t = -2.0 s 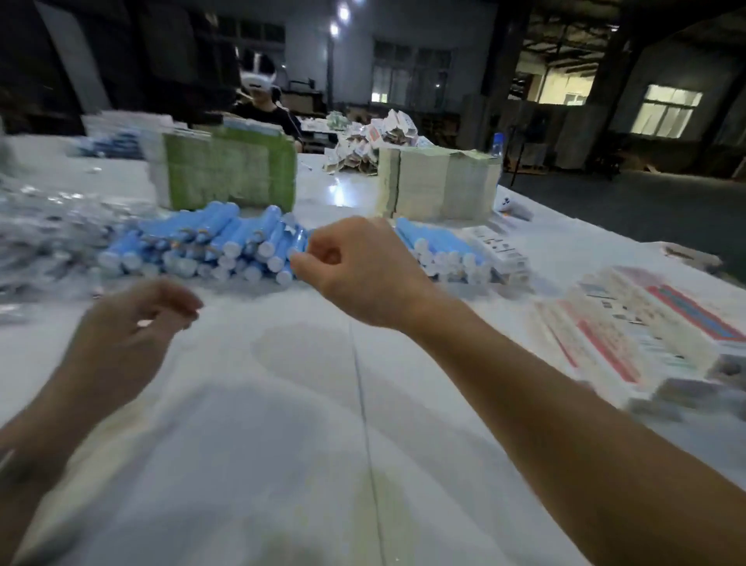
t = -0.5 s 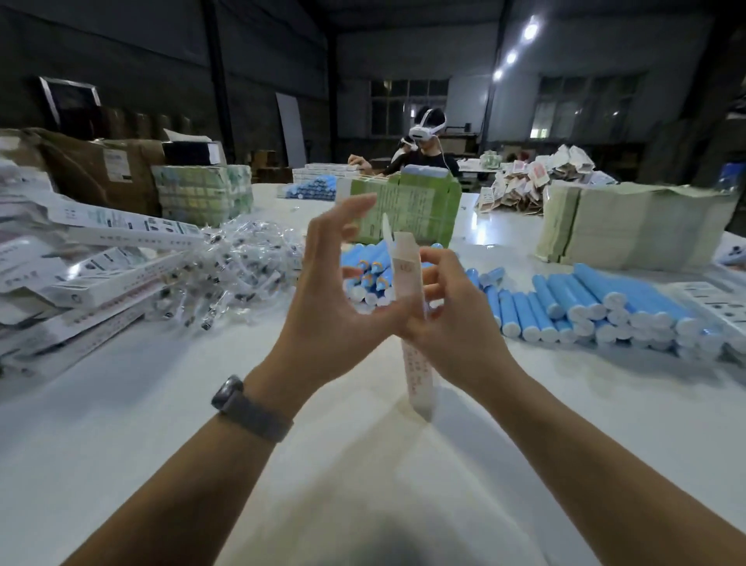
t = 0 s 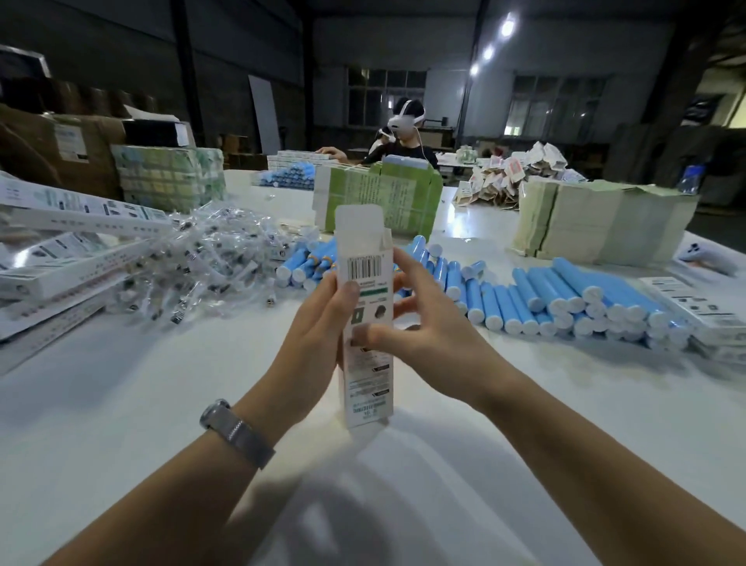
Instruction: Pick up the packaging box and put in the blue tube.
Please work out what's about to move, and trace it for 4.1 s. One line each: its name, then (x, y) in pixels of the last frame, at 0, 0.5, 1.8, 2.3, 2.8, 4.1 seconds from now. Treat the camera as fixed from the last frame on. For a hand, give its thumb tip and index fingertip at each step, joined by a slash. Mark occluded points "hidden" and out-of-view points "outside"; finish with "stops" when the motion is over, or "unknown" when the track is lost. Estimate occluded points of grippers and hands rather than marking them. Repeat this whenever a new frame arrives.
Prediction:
white toothbrush packaging box: (367, 333) (376, 336) (379, 334) (390, 338) (380, 339) (211, 315)
blue tube toothbrush handle: hidden hidden (527, 135) (419, 225) hidden hidden
left hand: (359, 281)/(377, 260) (368, 297)/(377, 288) (371, 302)/(378, 297) (387, 308)/(392, 301) (377, 298)/(386, 285) (200, 254)/(173, 239)
right hand: (352, 328)/(376, 240) (431, 257)/(427, 254) (568, 68)/(546, 87) (399, 208)/(422, 120) (393, 242)/(391, 260) (254, 286)/(247, 280)

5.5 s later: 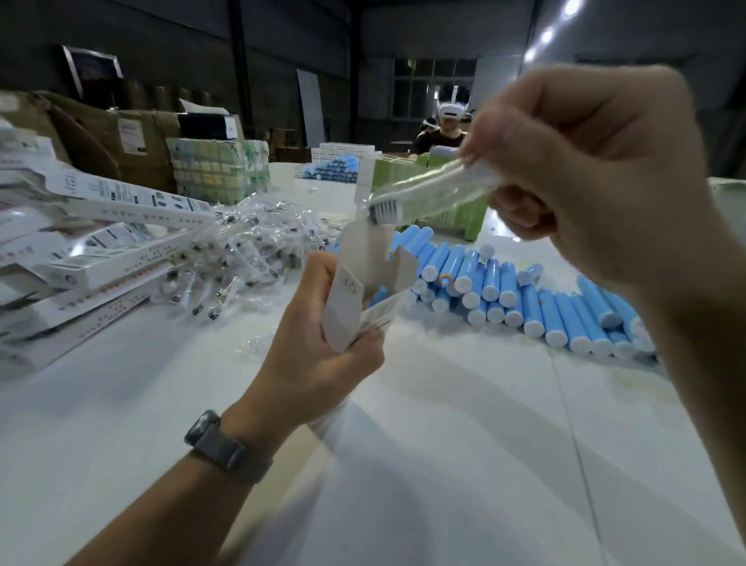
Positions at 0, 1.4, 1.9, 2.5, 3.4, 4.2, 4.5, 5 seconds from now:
white toothbrush packaging box: (356, 327) (384, 356) (385, 367) (388, 368) (390, 365) (399, 367) (404, 364) (405, 365)
left hand: (374, 322)/(352, 272) (394, 318)/(368, 225) (368, 288)/(387, 272) (373, 277)/(391, 265) (374, 283)/(368, 240) (389, 287)/(400, 251) (396, 291)/(414, 260) (397, 295)/(422, 276)
right hand: (465, 116)/(456, 142) (405, 278)/(410, 232) (407, 289)/(391, 265) (410, 283)/(401, 247) (410, 287)/(437, 232) (397, 278)/(406, 265) (402, 274)/(397, 259) (411, 271)/(404, 272)

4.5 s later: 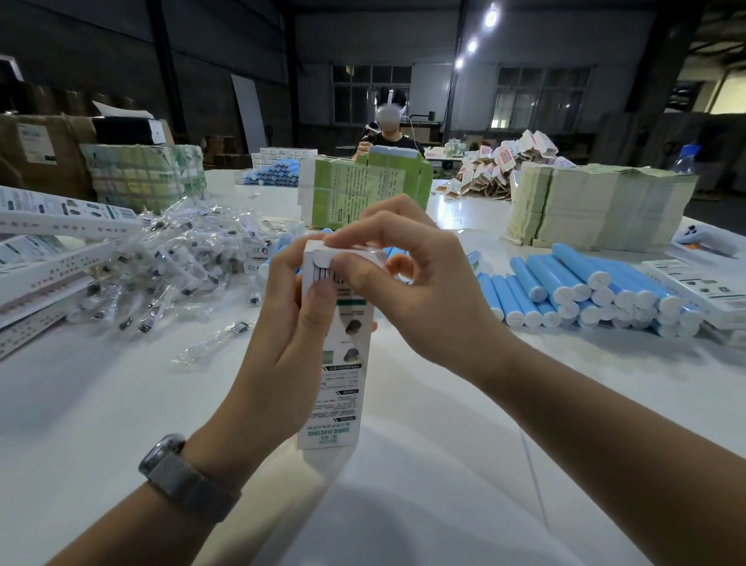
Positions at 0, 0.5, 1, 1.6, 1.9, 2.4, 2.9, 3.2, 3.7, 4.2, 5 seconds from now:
white toothbrush packaging box: (342, 344) (343, 344) (341, 344) (339, 348) (338, 348) (329, 347) (326, 351) (328, 352) (330, 345) (352, 355) hidden
left hand: (327, 273)/(342, 241) (329, 276)/(352, 256) (328, 276)/(357, 239) (326, 273)/(333, 223) (322, 282)/(319, 209) (310, 278)/(318, 247) (311, 277)/(312, 245) (310, 273)/(310, 248) (313, 272)/(311, 245) (303, 274)/(327, 236) unknown
right hand: (333, 256)/(326, 241) (341, 253)/(335, 253) (342, 239)/(339, 246) (340, 249)/(331, 226) (330, 239)/(330, 246) (345, 253)/(351, 247) (329, 253)/(346, 263) (326, 267)/(341, 261) (329, 257)/(324, 241) (312, 310)/(336, 207) unknown

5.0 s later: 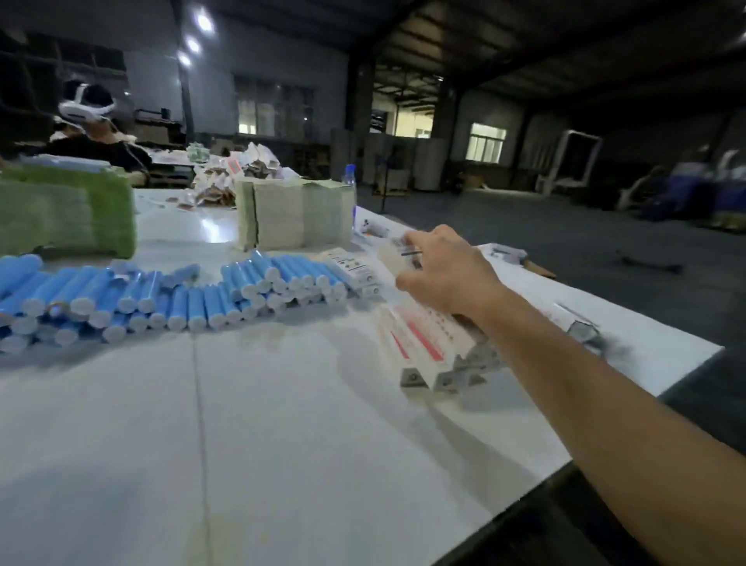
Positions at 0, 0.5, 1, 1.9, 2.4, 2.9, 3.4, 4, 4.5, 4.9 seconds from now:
blue tube toothbrush handle: hidden hidden hidden hidden hidden hidden hidden (25, 278) outside outside

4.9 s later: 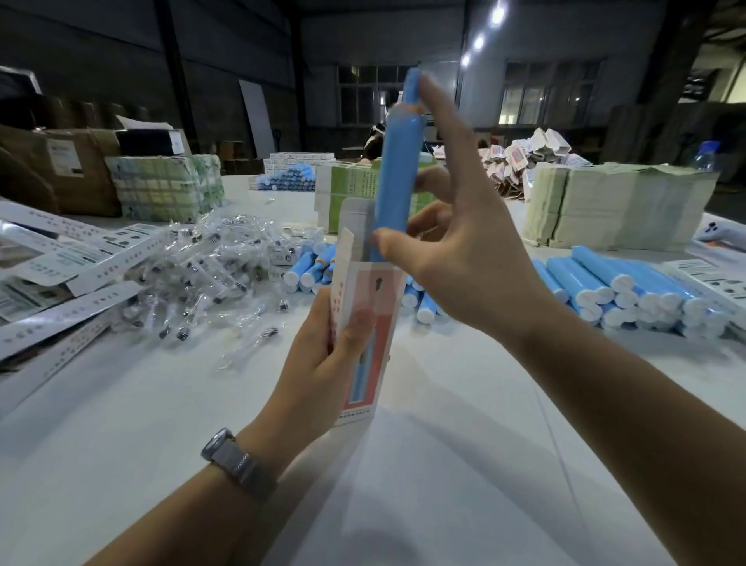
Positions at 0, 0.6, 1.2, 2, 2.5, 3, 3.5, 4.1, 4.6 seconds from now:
white toothbrush packaging box: (367, 333) (361, 331) (302, 304) (337, 319) (333, 303) (333, 308) (327, 310) (331, 330) (335, 342)
blue tube toothbrush handle: (397, 181) (384, 246) hidden hidden hidden hidden hidden hidden hidden
brush head in clear wrapper: (248, 348) (248, 348) (293, 290) (374, 184) (362, 238) hidden hidden hidden hidden
left hand: (369, 306)/(376, 293) (366, 304)/(371, 289) (305, 286)/(295, 286) (336, 299)/(340, 290) (335, 302)/(327, 300) (341, 301)/(328, 296) (333, 298)/(326, 292) (319, 288)/(325, 270) (310, 289)/(303, 242)
right hand: (375, 232)/(420, 83) (381, 246)/(370, 188) (370, 244)/(356, 239) (375, 215)/(389, 132) (346, 201)/(357, 174) (318, 228)/(319, 213) (327, 248)/(337, 272) (324, 259)/(313, 246) (338, 280)/(362, 230)

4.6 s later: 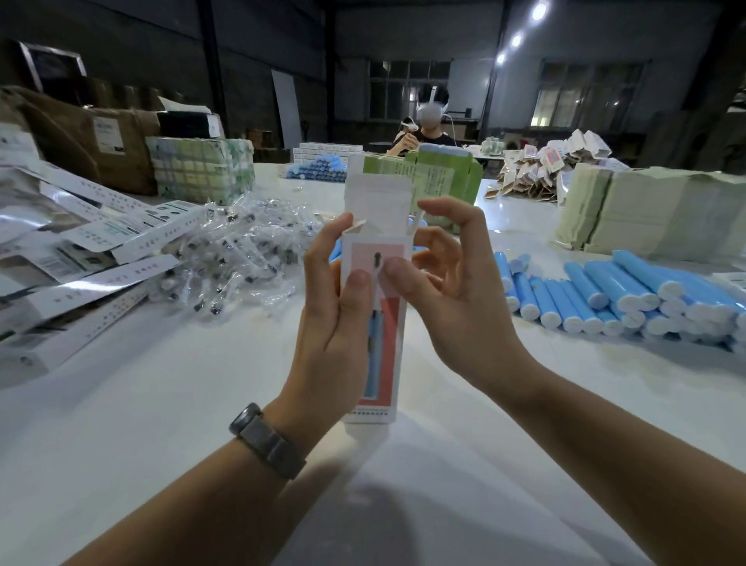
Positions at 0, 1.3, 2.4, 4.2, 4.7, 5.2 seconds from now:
white toothbrush packaging box: (379, 321) (387, 328) (399, 325) hidden hidden hidden
left hand: (357, 266)/(355, 218) (370, 268)/(368, 214) (386, 277)/(379, 209) unknown
right hand: (386, 259)/(415, 209) (391, 255)/(398, 239) (391, 225)/(407, 236) unknown

